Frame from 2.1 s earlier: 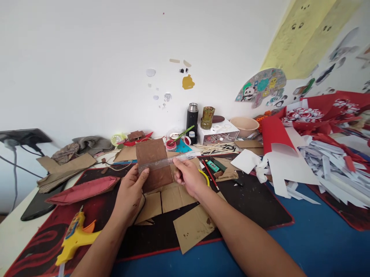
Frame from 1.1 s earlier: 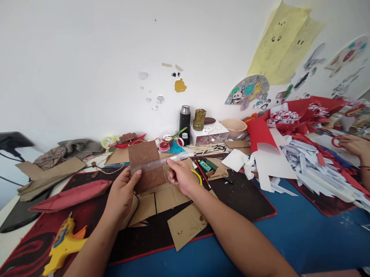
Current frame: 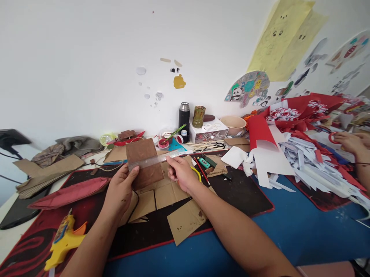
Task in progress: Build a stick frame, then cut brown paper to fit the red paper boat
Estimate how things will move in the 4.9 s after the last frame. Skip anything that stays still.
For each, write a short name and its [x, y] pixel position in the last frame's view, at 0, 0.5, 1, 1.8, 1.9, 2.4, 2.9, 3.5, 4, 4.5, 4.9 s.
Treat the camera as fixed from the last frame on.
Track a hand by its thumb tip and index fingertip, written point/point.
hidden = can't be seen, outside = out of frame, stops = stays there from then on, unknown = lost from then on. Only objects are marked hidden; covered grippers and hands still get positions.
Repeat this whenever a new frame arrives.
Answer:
brown paper-covered cardboard piece: [145, 164] [92, 153] [114, 154] [129, 158] [130, 159] [131, 159] [128, 160] [118, 159] [118, 138] [112, 143] [123, 144]
clear plastic ruler: [159, 159] [157, 162] [151, 172] [146, 180] stops
scissors with orange and yellow handles: [195, 174] [195, 174] [195, 174] [183, 171] [182, 171] [197, 169] [170, 176] [159, 170] [162, 174] [161, 181] [162, 181]
left hand: [140, 165]/[142, 160] [98, 160]/[94, 160] [118, 159]/[115, 159] [127, 162]/[127, 160] [128, 162]/[129, 159] [128, 162]/[129, 157] [124, 162]/[125, 159] [113, 159]/[113, 159] [113, 137]/[109, 138] [112, 146]/[102, 148] [121, 146]/[115, 146]
right hand: [164, 156]/[168, 164] [167, 154]/[166, 162] [158, 166]/[168, 176] [185, 180]/[186, 170] [186, 179]/[185, 170] [199, 175]/[197, 168] [175, 175]/[173, 172] [159, 170]/[147, 171] [162, 173]/[144, 177] [146, 184]/[145, 183] [147, 184]/[147, 184]

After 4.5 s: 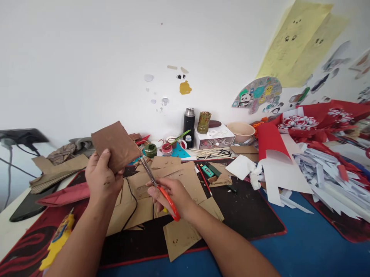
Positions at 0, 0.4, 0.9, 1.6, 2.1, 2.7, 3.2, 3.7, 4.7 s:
brown paper-covered cardboard piece: [116, 146] [126, 148] [132, 149] [131, 149] [132, 150] stops
left hand: [114, 149]/[105, 150] [123, 149]/[118, 149] [130, 151]/[126, 151] [130, 150]/[125, 149] [130, 151]/[126, 150] [132, 151]/[127, 152] stops
right hand: [144, 190]/[144, 188] [145, 190]/[146, 190] [148, 187]/[149, 188] stops

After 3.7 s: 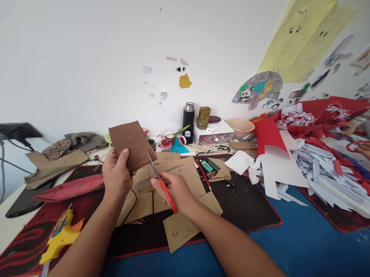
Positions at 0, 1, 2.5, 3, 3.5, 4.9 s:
right hand: [148, 182]/[151, 186] [152, 183]/[156, 189] [145, 187]/[151, 187] [142, 193]/[153, 188] [151, 181]/[165, 189] [146, 187]/[154, 185]

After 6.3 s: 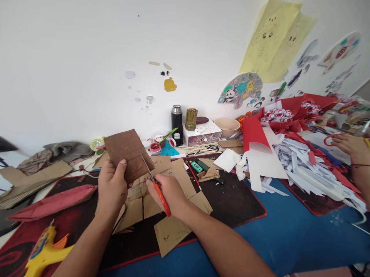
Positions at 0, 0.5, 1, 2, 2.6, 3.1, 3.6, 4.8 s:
brown paper-covered cardboard piece: hidden hidden [129, 155] [127, 164] [128, 163] [128, 163] [128, 164] hidden

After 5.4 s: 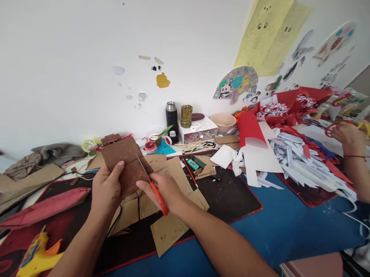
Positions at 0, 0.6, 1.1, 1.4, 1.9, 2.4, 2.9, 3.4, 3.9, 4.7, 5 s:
brown paper-covered cardboard piece: [126, 165] [126, 166] [126, 166] [126, 166] [119, 164] [115, 165] [122, 170] [130, 174] [113, 163] stops
scissors with orange and yellow handles: [151, 184] [151, 184] [151, 185] [151, 184] [150, 182] [157, 174] [159, 172] [161, 169] [153, 178] [148, 186] [147, 186]
left hand: [126, 160]/[126, 159] [126, 160]/[125, 157] [127, 160]/[125, 159] [125, 160]/[124, 159] [116, 158]/[115, 157] [114, 158]/[110, 157] [125, 164]/[125, 162] [130, 165]/[132, 163] [110, 157]/[108, 155] stops
right hand: [135, 185]/[154, 191] [135, 186]/[153, 192] [136, 185]/[154, 192] [135, 186]/[153, 191] [131, 190]/[146, 193] [141, 175]/[146, 177] [143, 173]/[148, 175] [146, 170]/[149, 170] [138, 179]/[145, 183] [128, 197]/[135, 194] [128, 195]/[135, 194]

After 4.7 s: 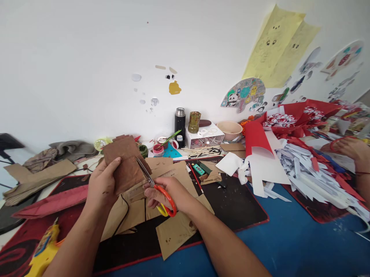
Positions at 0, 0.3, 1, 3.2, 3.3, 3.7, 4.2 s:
brown paper-covered cardboard piece: [126, 162] [126, 163] [125, 162] [142, 170] [143, 170] [143, 170] [140, 172]
left hand: [125, 157]/[122, 155] [126, 157]/[121, 155] [124, 158]/[120, 154] [147, 165]/[143, 166] [148, 166]/[143, 167] [145, 164]/[141, 168] [136, 160]/[134, 156]

